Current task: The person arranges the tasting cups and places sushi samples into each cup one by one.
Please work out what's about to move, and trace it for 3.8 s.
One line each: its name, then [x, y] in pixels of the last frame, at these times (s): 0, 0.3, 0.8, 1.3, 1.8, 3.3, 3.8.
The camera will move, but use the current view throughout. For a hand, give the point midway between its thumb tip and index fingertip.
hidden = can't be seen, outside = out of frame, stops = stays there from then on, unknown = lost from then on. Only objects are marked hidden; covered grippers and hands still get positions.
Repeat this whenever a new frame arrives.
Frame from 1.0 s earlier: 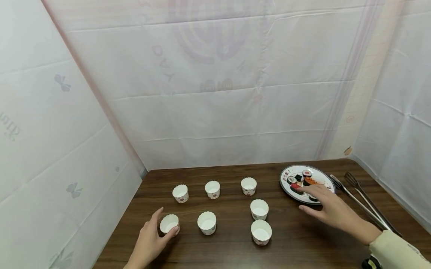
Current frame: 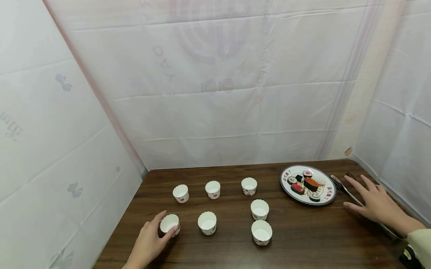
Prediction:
metal serving tongs: [364, 204] [364, 204] [364, 203] [363, 202] [362, 196] [355, 189] [347, 195]
right hand: [340, 189] [346, 191] [352, 192] [353, 193] [355, 191] [363, 196] [356, 201]

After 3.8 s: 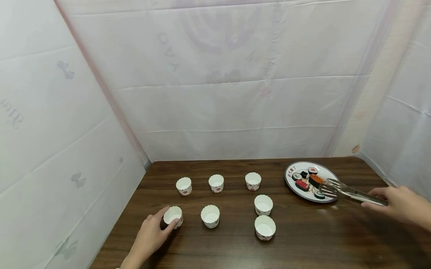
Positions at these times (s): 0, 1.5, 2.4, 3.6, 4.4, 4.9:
metal serving tongs: [354, 194] [350, 197] [350, 194] [332, 176] [296, 169] [271, 170]
sushi roll with green center: [319, 194] [321, 192] [320, 189] [303, 174] [269, 171] [245, 173]
right hand: [363, 200] [359, 206] [359, 199] [340, 181] [301, 172] [277, 172]

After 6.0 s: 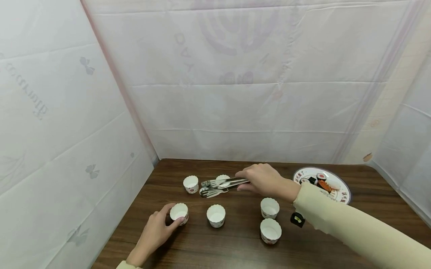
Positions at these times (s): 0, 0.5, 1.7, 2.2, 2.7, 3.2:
metal serving tongs: [227, 184] [206, 192] [200, 196] [201, 195] [211, 190] [226, 184]
sushi roll with green center: [204, 191] [184, 200] [180, 216] stops
left hand: [174, 212] [174, 212] [175, 212] [175, 212] [175, 211] [180, 205]
right hand: [231, 185] [214, 194] [204, 198] [205, 196] [214, 193] [226, 185]

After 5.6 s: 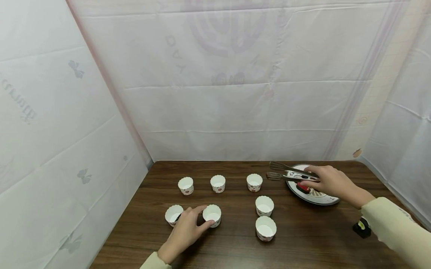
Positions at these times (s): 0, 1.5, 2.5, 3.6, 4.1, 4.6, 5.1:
metal serving tongs: [298, 175] [328, 190] [330, 191] [329, 186] [327, 179] [314, 175] [296, 171]
red-topped sushi piece: [304, 188] [304, 188] [304, 187] [303, 184] [300, 177] [288, 174] [271, 171]
right hand: [298, 178] [333, 194] [334, 196] [334, 190] [330, 183] [317, 177] [300, 174]

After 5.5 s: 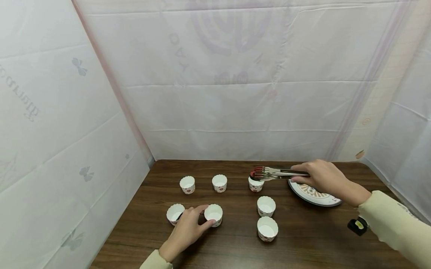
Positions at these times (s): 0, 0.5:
metal serving tongs: [284, 173] [267, 177]
red-topped sushi piece: [257, 173] [241, 179]
right hand: [287, 176] [270, 179]

